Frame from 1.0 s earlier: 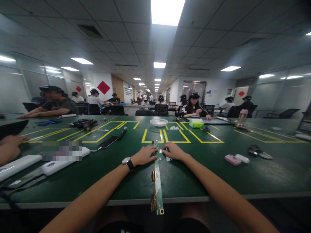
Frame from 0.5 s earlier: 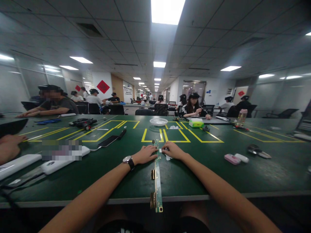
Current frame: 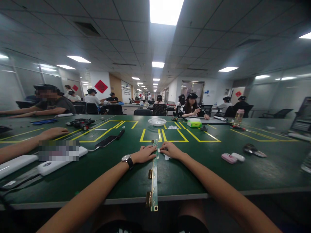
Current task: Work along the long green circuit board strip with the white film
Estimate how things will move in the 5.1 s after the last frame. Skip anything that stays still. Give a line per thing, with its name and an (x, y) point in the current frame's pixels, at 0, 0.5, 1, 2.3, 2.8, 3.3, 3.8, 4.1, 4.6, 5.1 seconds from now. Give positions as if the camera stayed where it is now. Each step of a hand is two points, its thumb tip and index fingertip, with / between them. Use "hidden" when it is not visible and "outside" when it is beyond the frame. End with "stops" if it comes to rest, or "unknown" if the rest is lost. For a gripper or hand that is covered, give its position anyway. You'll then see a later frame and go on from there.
long green circuit board strip: (155, 175) (155, 173) (170, 143) (172, 141) (152, 165) (150, 174) (149, 174) stops
white film ribbon: (165, 155) (166, 156) (187, 150) (187, 150) (188, 148) (187, 151) (159, 156) stops
left hand: (156, 156)/(159, 150) (156, 154)/(158, 142) (152, 150)/(153, 140) (152, 153)/(155, 145) (151, 150)/(154, 142) (153, 155)/(153, 146) stops
right hand: (160, 151)/(159, 151) (161, 151)/(155, 150) (186, 143)/(182, 143) (187, 142)/(188, 143) (159, 151)/(155, 150) (183, 142)/(185, 142) (159, 153)/(156, 153) (157, 154)/(151, 154) stops

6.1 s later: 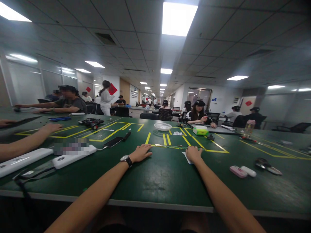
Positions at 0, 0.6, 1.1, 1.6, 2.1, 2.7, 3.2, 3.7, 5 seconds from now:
long green circuit board strip: (173, 147) (173, 148) (155, 163) (153, 179) (153, 179) stops
white film ribbon: (187, 158) (189, 158) (191, 155) (191, 153) (165, 159) (161, 161) stops
left hand: (151, 153)/(154, 147) (152, 154)/(154, 148) (153, 150)/(156, 145) (156, 159)/(158, 150) stops
right hand: (187, 150)/(188, 150) (189, 150)/(191, 150) (167, 154)/(165, 155) (178, 149)/(179, 147) (166, 157)/(164, 156) (162, 160)/(157, 158) (163, 159)/(158, 159) (163, 159)/(157, 159) (164, 159)/(155, 159)

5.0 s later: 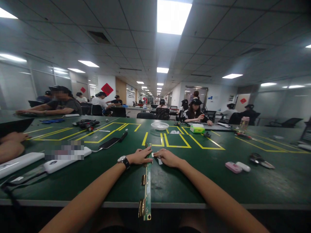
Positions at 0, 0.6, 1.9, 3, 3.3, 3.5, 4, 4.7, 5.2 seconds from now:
long green circuit board strip: (148, 178) (156, 161) (149, 174) (148, 177) (148, 178) (148, 178) (147, 177) (146, 177) (153, 166)
white film ribbon: (159, 160) (170, 156) (189, 155) (158, 161) (158, 161) (158, 161) (159, 161) (159, 160) (166, 159)
left hand: (153, 160)/(154, 152) (152, 154)/(152, 143) (153, 158)/(155, 148) (153, 159)/(153, 151) (153, 160)/(154, 151) unknown
right hand: (161, 158)/(152, 158) (171, 152)/(165, 151) (161, 158)/(154, 156) (159, 157)/(155, 157) (159, 158)/(155, 158) (159, 158)/(155, 157) (160, 158)/(154, 158) (161, 158)/(154, 156) (166, 155)/(159, 153)

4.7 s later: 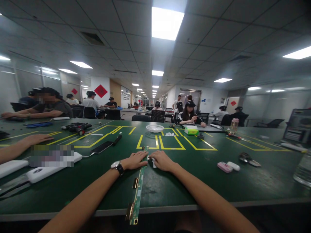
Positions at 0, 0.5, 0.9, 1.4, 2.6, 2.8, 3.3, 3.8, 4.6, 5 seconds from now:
long green circuit board strip: (140, 181) (147, 169) (168, 149) (168, 150) (145, 173) (144, 181) stops
white film ribbon: (153, 163) (160, 162) (183, 158) (182, 156) (186, 157) (186, 157) (173, 153) (159, 155) stops
left hand: (148, 162)/(149, 153) (146, 155)/(148, 148) (147, 157)/(149, 150) (147, 159)/(150, 152) (145, 157)/(148, 150) (148, 164)/(151, 154) stops
right hand: (155, 160)/(148, 159) (161, 158)/(154, 155) (183, 150)/(183, 150) (183, 151)/(183, 150) (154, 162)/(151, 157) (154, 160)/(151, 156) (174, 152)/(174, 154) (162, 156)/(159, 156) (162, 157)/(156, 156) (162, 157)/(156, 156)

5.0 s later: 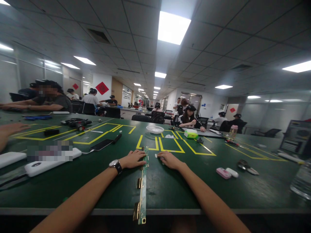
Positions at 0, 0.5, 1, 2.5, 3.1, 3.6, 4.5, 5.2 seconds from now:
long green circuit board strip: (144, 181) (144, 181) (144, 181) (142, 182) (165, 152) (165, 151) (144, 182) (146, 182)
white film ribbon: (158, 157) (157, 162) (155, 163) (155, 167) (180, 162) (181, 162) (182, 156) (157, 164)
right hand: (162, 159)/(156, 157) (157, 161)/(152, 159) (154, 162)/(149, 160) (155, 162)/(145, 160) (179, 154)/(178, 153) (179, 155)/(177, 151) (163, 155)/(160, 154) (157, 161)/(155, 161)

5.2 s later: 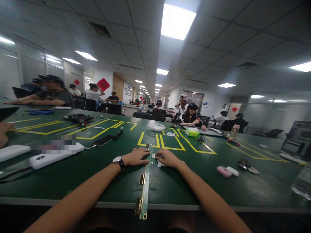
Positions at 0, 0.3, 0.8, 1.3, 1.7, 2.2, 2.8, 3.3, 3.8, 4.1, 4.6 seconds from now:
long green circuit board strip: (147, 178) (147, 178) (147, 178) (147, 178) (147, 178) (146, 178) (145, 179) (144, 177) (145, 177) (147, 171) (166, 151)
white film ribbon: (159, 161) (159, 162) (158, 162) (159, 162) (159, 162) (160, 161) (160, 162) (159, 161) (158, 160) (162, 162) (180, 156)
right hand: (158, 158)/(156, 157) (157, 158)/(156, 157) (158, 159)/(156, 157) (158, 159)/(156, 158) (157, 159)/(154, 158) (158, 158)/(152, 159) (160, 158)/(152, 158) (159, 158)/(151, 159) (159, 156)/(150, 153) (161, 156)/(153, 155) (181, 152)/(178, 150)

